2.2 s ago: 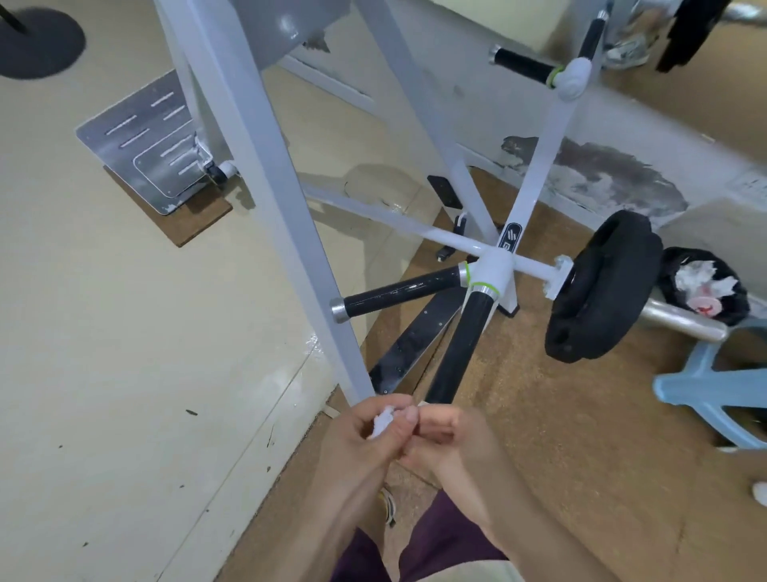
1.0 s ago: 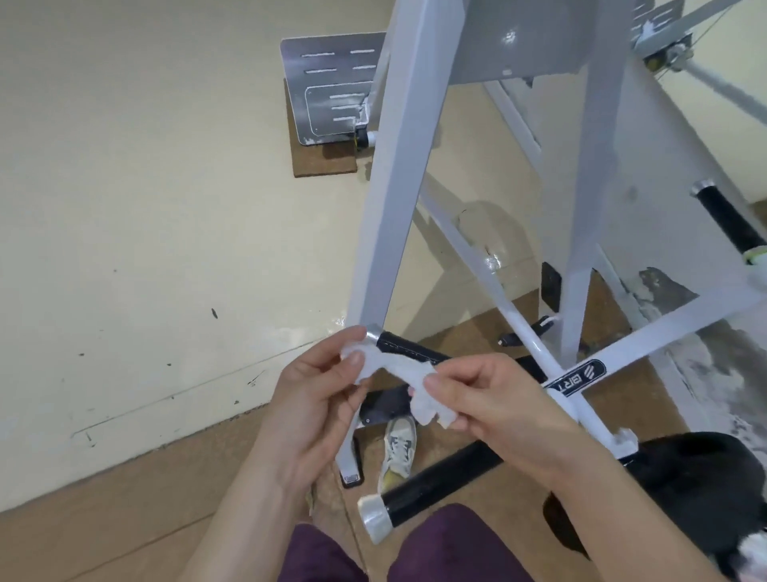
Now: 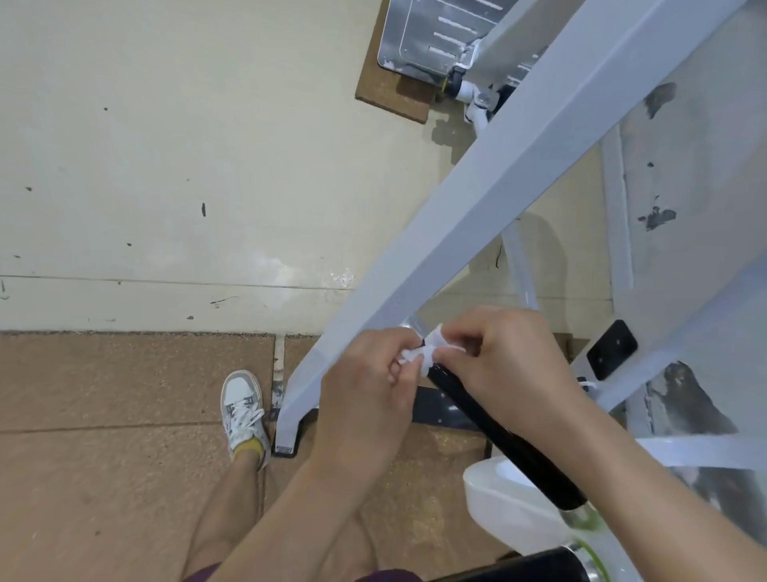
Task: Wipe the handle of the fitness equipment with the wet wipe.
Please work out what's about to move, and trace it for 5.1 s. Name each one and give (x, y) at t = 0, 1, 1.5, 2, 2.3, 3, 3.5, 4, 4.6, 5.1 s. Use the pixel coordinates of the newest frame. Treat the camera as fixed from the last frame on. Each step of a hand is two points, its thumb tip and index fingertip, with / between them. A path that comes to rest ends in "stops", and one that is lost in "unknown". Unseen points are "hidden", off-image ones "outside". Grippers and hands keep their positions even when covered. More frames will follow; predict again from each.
white wet wipe: (429, 349) (419, 315) (405, 347) (429, 351) (430, 346) (424, 353) (441, 360) (425, 359) (428, 365) (456, 392)
left hand: (410, 355)/(421, 346) (381, 341)/(393, 321) (413, 369)/(411, 346) (411, 372)/(420, 354) (418, 360)/(420, 354) (398, 367)/(427, 320) (430, 372)/(440, 362) (414, 374)/(421, 379) (404, 383)/(421, 361) (430, 371)/(434, 335)
right hand: (438, 342)/(479, 368) (439, 316)/(428, 327) (419, 361)/(404, 363) (457, 337)/(430, 333) (433, 347)/(441, 378) (417, 360)/(434, 363) (456, 375)/(464, 389) (441, 358)/(435, 370) (451, 393)/(448, 385) (469, 383)/(470, 392)

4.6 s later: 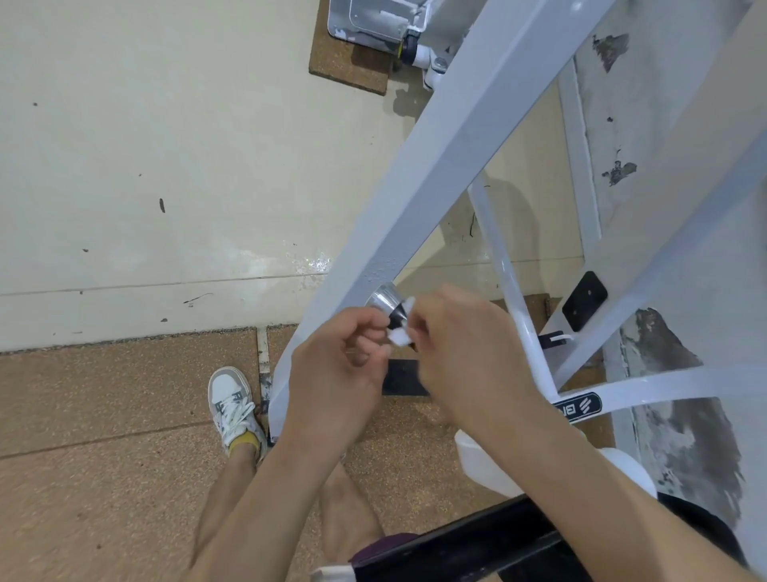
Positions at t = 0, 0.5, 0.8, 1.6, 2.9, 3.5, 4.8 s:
white wet wipe: (403, 329) (432, 351) (440, 347) (453, 350) (521, 413) (564, 427) (423, 305)
left hand: (381, 349)/(395, 325) (405, 333)/(406, 298) (413, 340)/(414, 308) (422, 329)/(436, 314) (464, 382)/(489, 356) (577, 447)/(563, 427) (459, 340)/(429, 287)
right hand: (429, 353)/(424, 345) (444, 341)/(445, 349) (462, 354)/(459, 360) (457, 356)/(473, 360) (517, 404)/(525, 411) (550, 428)/(540, 426) (423, 309)/(424, 304)

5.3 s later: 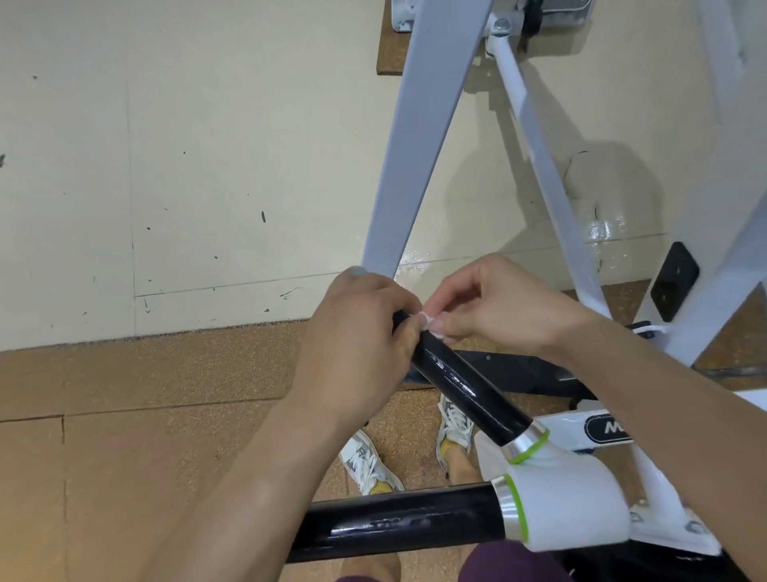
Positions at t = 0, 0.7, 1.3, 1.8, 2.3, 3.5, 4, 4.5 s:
white wet wipe: (428, 322) (447, 334) (472, 355) (515, 400) (515, 387) (492, 458) (343, 314) (371, 334)
left hand: (425, 308)/(423, 305) (430, 324)/(442, 323) (463, 353)/(474, 346) (505, 391)/(517, 383) (543, 409)/(510, 392) (473, 433)/(487, 437) (351, 342)/(345, 315) (367, 344)/(368, 332)
right hand: (426, 322)/(422, 322) (446, 338)/(427, 326) (468, 350)/(465, 354) (518, 395)/(517, 404) (520, 391)/(513, 374) (530, 433)/(514, 434) (439, 348)/(419, 330) (443, 360)/(420, 353)

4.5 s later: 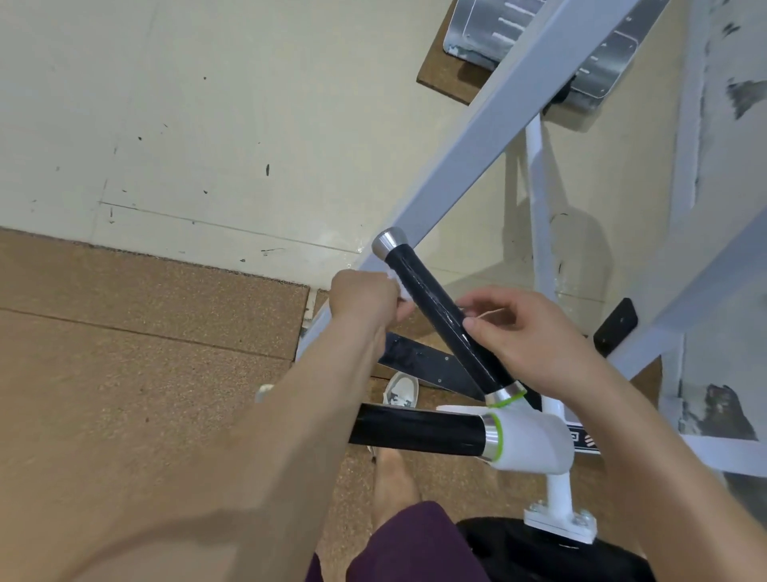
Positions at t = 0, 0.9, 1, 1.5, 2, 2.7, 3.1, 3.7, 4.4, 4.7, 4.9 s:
white wet wipe: (398, 288) (429, 307) (449, 328) (490, 383) (498, 378) (521, 389) (501, 387) (494, 381) (384, 282) (398, 289) (413, 311)
left hand: (392, 295)/(395, 286) (435, 291)/(435, 294) (451, 324)/(454, 332) (493, 381)/(491, 382) (506, 372)/(522, 373) (506, 384)/(517, 381) (487, 365)/(481, 375) (486, 389)/(490, 389) (390, 280)/(390, 270) (397, 299)/(405, 283) (411, 316)/(421, 305)
right hand: (465, 317)/(449, 306) (495, 354)/(479, 343) (499, 356)/(479, 348) (515, 369)/(493, 356) (523, 404)/(517, 367) (524, 381)/(517, 378) (494, 379)/(492, 369) (485, 377)/(479, 382) (484, 322)/(466, 311) stops

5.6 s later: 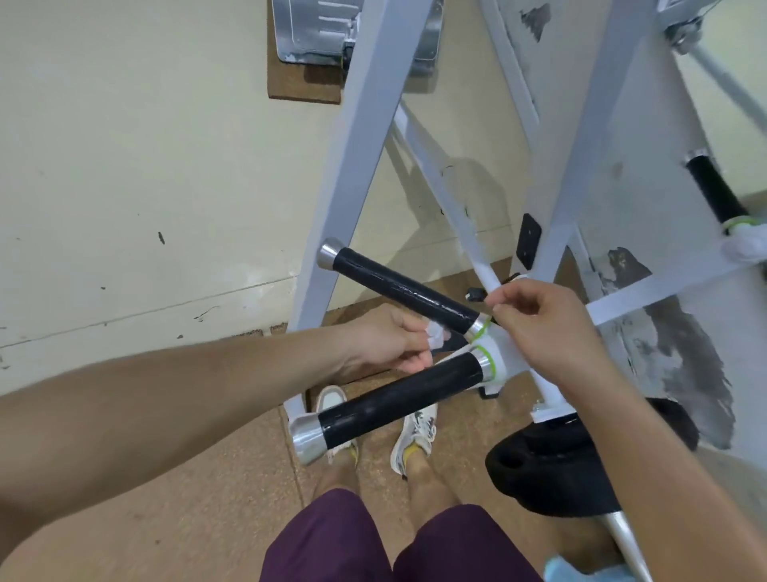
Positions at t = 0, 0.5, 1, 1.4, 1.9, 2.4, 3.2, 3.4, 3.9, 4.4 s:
white wet wipe: (435, 335) (571, 302) outside outside outside outside outside outside outside outside
left hand: (435, 342)/(447, 343) (574, 286)/(554, 331) outside outside outside outside outside outside outside outside
right hand: (500, 304)/(485, 303) (573, 327)/(552, 292) outside outside outside outside outside outside outside outside

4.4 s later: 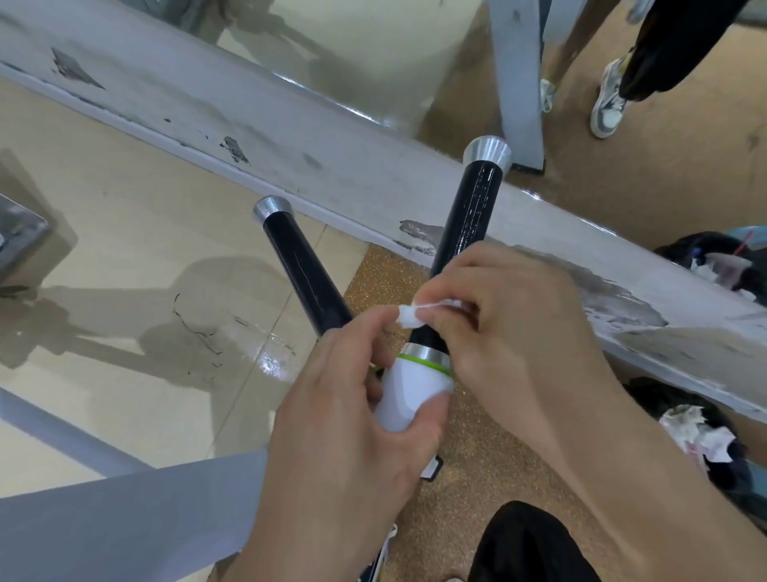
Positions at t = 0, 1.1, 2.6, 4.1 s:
white wet wipe: (417, 314) (428, 326) (441, 271) (488, 173)
left hand: (459, 405)/(428, 314) (473, 370)/(433, 318) (479, 362)/(442, 308) (466, 307)/(467, 297)
right hand: (425, 307)/(416, 311) (440, 311)/(426, 316) (452, 273)/(440, 272) (507, 169)/(497, 161)

